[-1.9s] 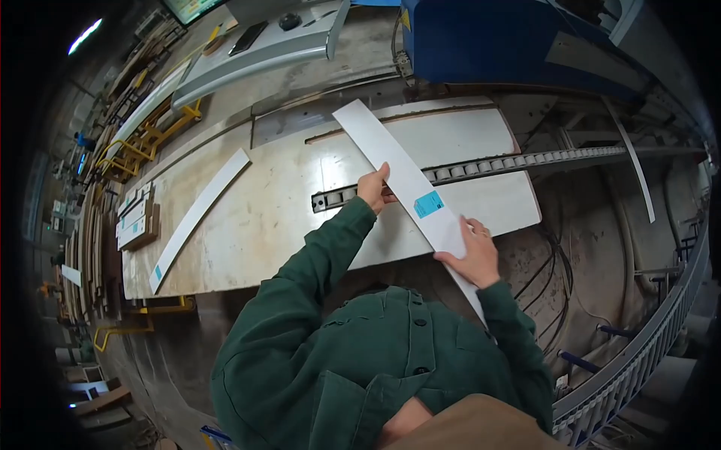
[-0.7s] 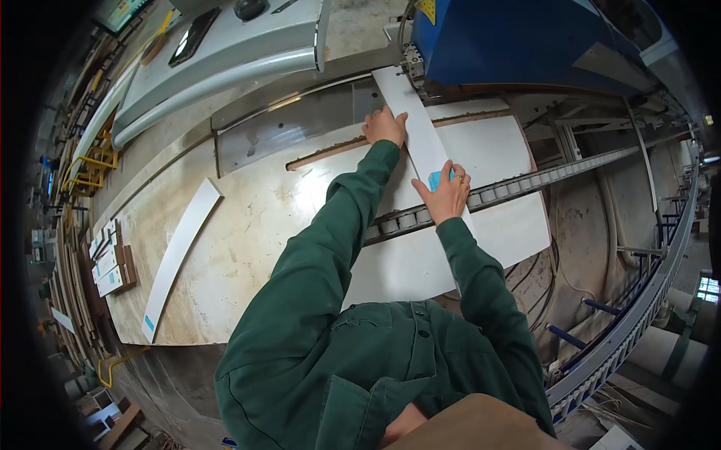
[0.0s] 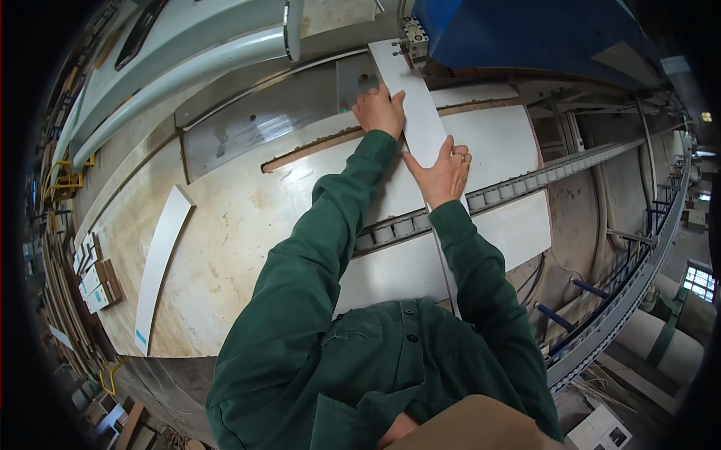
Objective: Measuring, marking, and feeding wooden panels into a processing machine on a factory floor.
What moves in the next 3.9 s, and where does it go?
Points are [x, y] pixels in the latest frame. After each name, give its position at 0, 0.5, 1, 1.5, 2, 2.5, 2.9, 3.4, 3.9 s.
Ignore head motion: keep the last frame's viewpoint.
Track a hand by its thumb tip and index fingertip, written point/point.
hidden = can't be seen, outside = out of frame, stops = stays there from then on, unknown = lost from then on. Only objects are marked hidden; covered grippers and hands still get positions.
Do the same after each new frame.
long white strip with blue label: [433, 157] [429, 158] [431, 157] [441, 157] [444, 158] [461, 154] [483, 152] [514, 147] [535, 138]
left hand: [400, 94]/[389, 99] [396, 94]/[385, 101] [397, 95]/[388, 98] [409, 90]/[398, 95] [409, 89]/[400, 96] [428, 86]/[418, 90] [450, 82]/[441, 84] [485, 78]/[474, 73] [510, 76]/[498, 69]
right hand: [411, 157]/[451, 140] [407, 155]/[445, 140] [410, 154]/[446, 141] [418, 151]/[455, 138] [423, 152]/[459, 134] [440, 146]/[474, 127] [464, 140]/[494, 123] [497, 132]/[523, 118] [526, 125]/[545, 114]

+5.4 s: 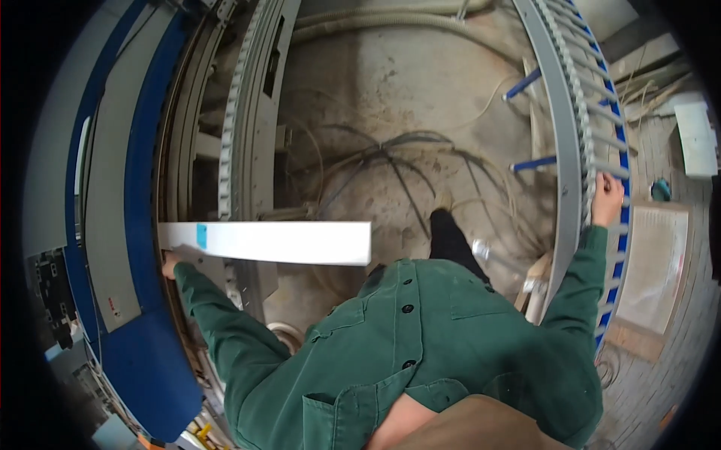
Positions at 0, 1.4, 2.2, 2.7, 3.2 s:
left hand: [165, 251]/[169, 258] outside unknown
right hand: [599, 174]/[604, 174] outside outside unknown

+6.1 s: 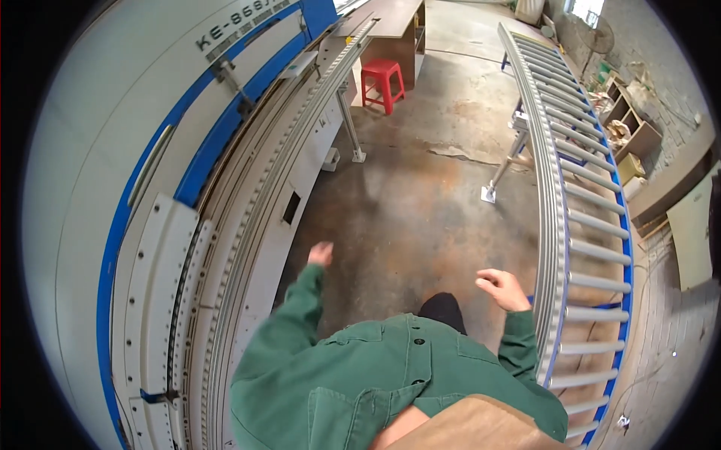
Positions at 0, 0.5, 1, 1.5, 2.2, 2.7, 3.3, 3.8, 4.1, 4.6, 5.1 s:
long white strip with blue label: hidden hidden [327, 19] [327, 19] [336, 18] outside [391, 7] [391, 2] stops
long white strip with blue label: hidden hidden [349, 5] [349, 5] outside outside outside outside hidden hidden hidden
left hand: [332, 243]/[332, 245] [373, 147]/[371, 152] [371, 17]/[368, 17] [350, 17]/[338, 16] [344, 19]/[335, 15] outside outside [400, 3]/outside [401, 3]/outside [369, 1]/[365, 4] [315, 37]/[316, 44]
right hand: [479, 283]/[480, 275] [469, 74]/[467, 75] [476, 45]/[476, 48] [430, 1]/[429, 3] [349, 6]/[346, 5] [380, 2]/outside outside outside outside outside outside

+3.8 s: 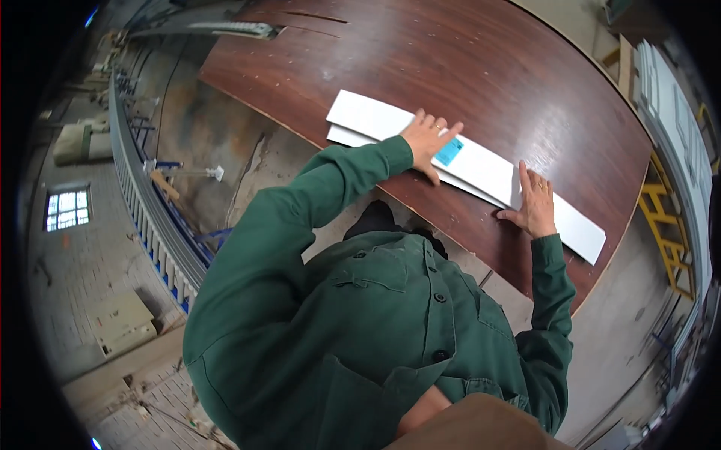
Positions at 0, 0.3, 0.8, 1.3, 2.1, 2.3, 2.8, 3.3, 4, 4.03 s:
long white strip with blue label: [473, 165] [461, 168] [444, 164] [460, 172] stops
white rectangular panel with blue label: outside outside outside outside [331, 18] [344, 19] [376, 53] [369, 69] [379, 72] [381, 76]
left hand: [432, 181]/[462, 125] [419, 177]/[432, 125] [353, 40]/[345, 32] outside [294, 33]/[299, 25] [296, 49]/[302, 33] [257, 17]/[291, 19] [293, 41]/[324, 52] stops
right hand: [505, 216]/[526, 163] [508, 214]/[518, 164] [486, 221]/[522, 176] [426, 196]/[441, 187] [335, 37]/[356, 38] [317, 41]/[332, 42] [388, 94]/[402, 81] [346, 103]/[368, 81] [369, 142]/[371, 141] [372, 146]/[374, 145]

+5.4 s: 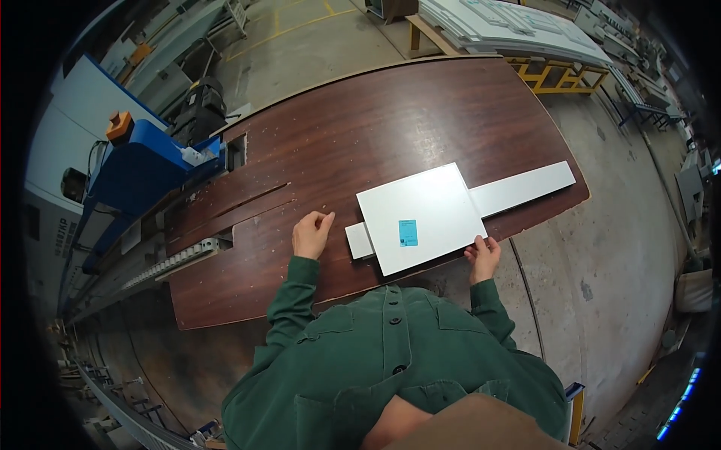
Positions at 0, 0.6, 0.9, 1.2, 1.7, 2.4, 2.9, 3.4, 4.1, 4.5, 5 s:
white rectangular panel with blue label: [420, 218] [408, 212] [402, 212] [396, 211] [377, 215] [374, 208] [354, 224] stops
white rectangular panel with torn blue label: [132, 236] [132, 236] [132, 236] [132, 236] [132, 236] [171, 197] [175, 191] [244, 210] [413, 219] [420, 221] [429, 210]
left hand: [332, 215]/[325, 221] [237, 234]/[240, 240] [200, 238]/[204, 240] [184, 239]/[186, 242] [182, 241]/[180, 244] [188, 203]/[195, 207] [211, 204]/[210, 201] [291, 253]/[284, 233] [372, 251]/[369, 237] [383, 258]/[371, 235] [389, 237]/[378, 223]
right hand: [481, 236]/[484, 237] [447, 242]/[443, 242] [459, 248]/[452, 247] [458, 250]/[456, 248] [466, 248]/[466, 246] [471, 252]/[468, 248] [519, 244]/[525, 238] [309, 215]/[317, 202] [471, 194]/[467, 192] [475, 197]/[477, 193] [488, 192]/[489, 191]

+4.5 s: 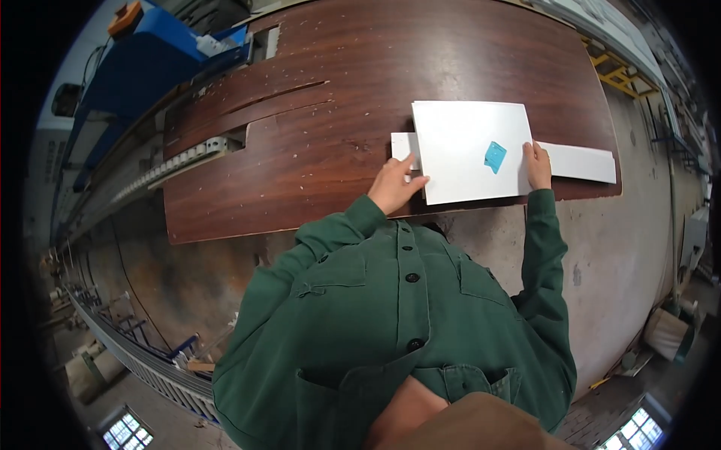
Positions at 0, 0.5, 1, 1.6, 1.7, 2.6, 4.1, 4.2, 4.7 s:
white rectangular panel with torn blue label: [473, 152] [478, 143] [484, 151] [481, 159] [480, 159] [483, 159] [501, 155] stops
left hand: [424, 181]/[413, 154] [435, 160]/[423, 142] [365, 151]/[366, 142] [209, 117]/[211, 111] [205, 117]/[207, 112] [189, 129]/[190, 126] [192, 128]/[195, 127] [192, 127]/[196, 125] [179, 122]/[182, 123]
right hand: [524, 145]/[525, 142] [535, 145]/[534, 144] [536, 148]/[537, 146] [536, 154]/[538, 154] [536, 154]/[538, 154] [537, 154]/[539, 155] [547, 151]/[547, 151] unknown

